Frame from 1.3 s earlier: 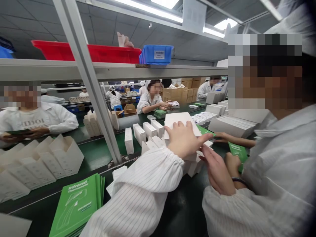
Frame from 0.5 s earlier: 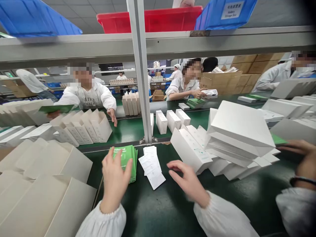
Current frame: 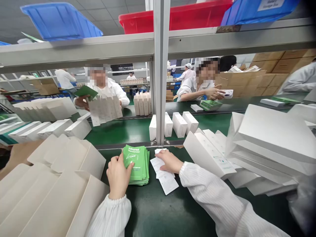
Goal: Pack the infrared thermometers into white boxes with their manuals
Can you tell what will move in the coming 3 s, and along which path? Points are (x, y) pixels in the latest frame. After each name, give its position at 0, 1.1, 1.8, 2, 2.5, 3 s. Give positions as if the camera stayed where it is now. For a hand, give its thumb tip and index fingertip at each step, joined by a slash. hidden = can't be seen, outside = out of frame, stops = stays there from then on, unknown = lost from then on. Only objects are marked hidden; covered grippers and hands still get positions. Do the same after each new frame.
green thermometer manual: (134, 162) (132, 160) (136, 165) (137, 166) (137, 167) (143, 167)
left hand: (130, 161)/(123, 154) (130, 167)/(126, 162) (135, 171)/(131, 163) (136, 173)/(131, 164) (135, 173)/(130, 163) (139, 173)/(135, 162)
right hand: (161, 169)/(154, 156) (161, 156)/(164, 157) (166, 151)/(165, 153) (166, 151)/(165, 151) (164, 153)/(164, 150) (169, 155)/(173, 148)

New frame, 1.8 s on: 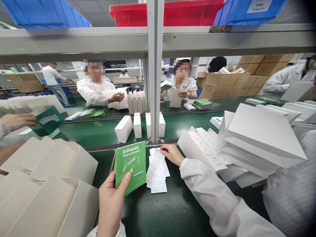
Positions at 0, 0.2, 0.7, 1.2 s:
green thermometer manual: (131, 167) (132, 169) (132, 169) (138, 169)
white instruction leaflet: (157, 168) (156, 167) (161, 170) (167, 175)
right hand: (162, 151)/(160, 153) (162, 150)/(161, 150) (160, 152)/(160, 150) (165, 155)/(169, 148)

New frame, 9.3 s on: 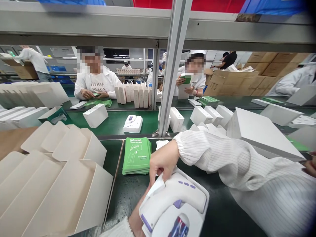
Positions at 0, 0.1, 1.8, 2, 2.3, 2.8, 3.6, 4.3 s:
white tray with infrared thermometer: (175, 207) (178, 209) (172, 173) (179, 165) (171, 155) (168, 152) hidden hidden
white cardboard box: (77, 197) (77, 197) hidden (132, 224) (164, 215) (174, 208) (175, 211) (175, 220)
right hand: (168, 180)/(159, 193) (169, 184)/(161, 196) (180, 149)/(170, 148) (185, 142)/(174, 144) (182, 133)/(174, 135) (177, 130)/(171, 133) (182, 179)/(173, 169) (180, 192)/(182, 189)

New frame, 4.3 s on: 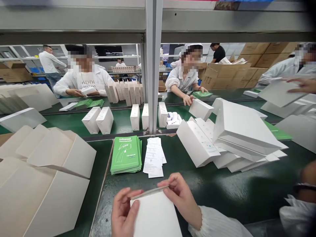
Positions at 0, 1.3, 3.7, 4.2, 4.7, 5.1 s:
white cardboard box: (156, 216) (153, 232) hidden (156, 106) stops
left hand: (135, 200)/(130, 190) (136, 208)/(143, 201) (118, 157)/(113, 148) (117, 150)/(114, 148) unknown
right hand: (164, 188)/(167, 185) (161, 206)/(157, 199) unknown

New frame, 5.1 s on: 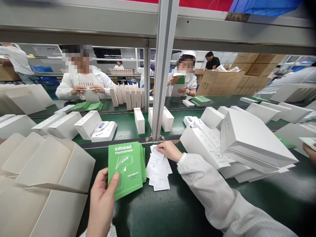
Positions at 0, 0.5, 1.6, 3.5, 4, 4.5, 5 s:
green thermometer manual: (125, 169) (141, 167) (161, 171) outside outside hidden hidden
white instruction leaflet: (157, 165) (163, 174) (149, 177) hidden hidden hidden hidden
white tray with infrared thermometer: (193, 122) (193, 122) (174, 122) (172, 235) (177, 236) (165, 231) (163, 219)
white cardboard box: (49, 214) (49, 214) (49, 214) (49, 214) (49, 214) (49, 214) outside
left hand: (118, 173)/(117, 168) (135, 169)/(131, 157) (149, 171)/(144, 164) (154, 199)/(164, 202) (144, 199)/(168, 208) (145, 215)/(165, 210) outside
right hand: (157, 150)/(155, 153) (157, 151)/(159, 154) (168, 126)/(176, 121) (215, 226)/(171, 200) (201, 206)/(165, 171) (170, 187)/(161, 188) (168, 178)/(161, 178)

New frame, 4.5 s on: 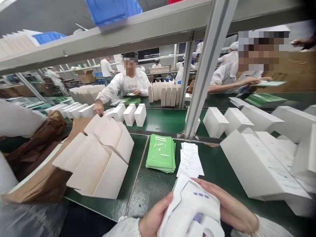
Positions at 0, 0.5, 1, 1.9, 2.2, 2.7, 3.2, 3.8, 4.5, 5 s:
white tray with infrared thermometer: (193, 211) (191, 202) (196, 181) (191, 164) hidden hidden hidden hidden hidden hidden
white cardboard box: (101, 172) (101, 172) (157, 217) (180, 210) (194, 218) (192, 223) (193, 232) outside outside (188, 222)
left hand: (173, 194)/(193, 200) (112, 184)/(85, 183) (153, 205)/(146, 187) (176, 181)/(174, 172) (182, 192)/(178, 182) (174, 199)/(173, 190) (167, 198)/(173, 201) (177, 199)/(182, 201) (178, 216)/(183, 202) (175, 209)/(165, 183)
right hand: (201, 183)/(191, 181) (200, 174)/(191, 172) (206, 146)/(199, 147) (197, 147)/(189, 144) (191, 182)/(190, 188) (206, 199)/(198, 192) (210, 210)/(210, 204) (202, 206)/(196, 205) (208, 222)/(201, 207) (207, 233)/(203, 190)

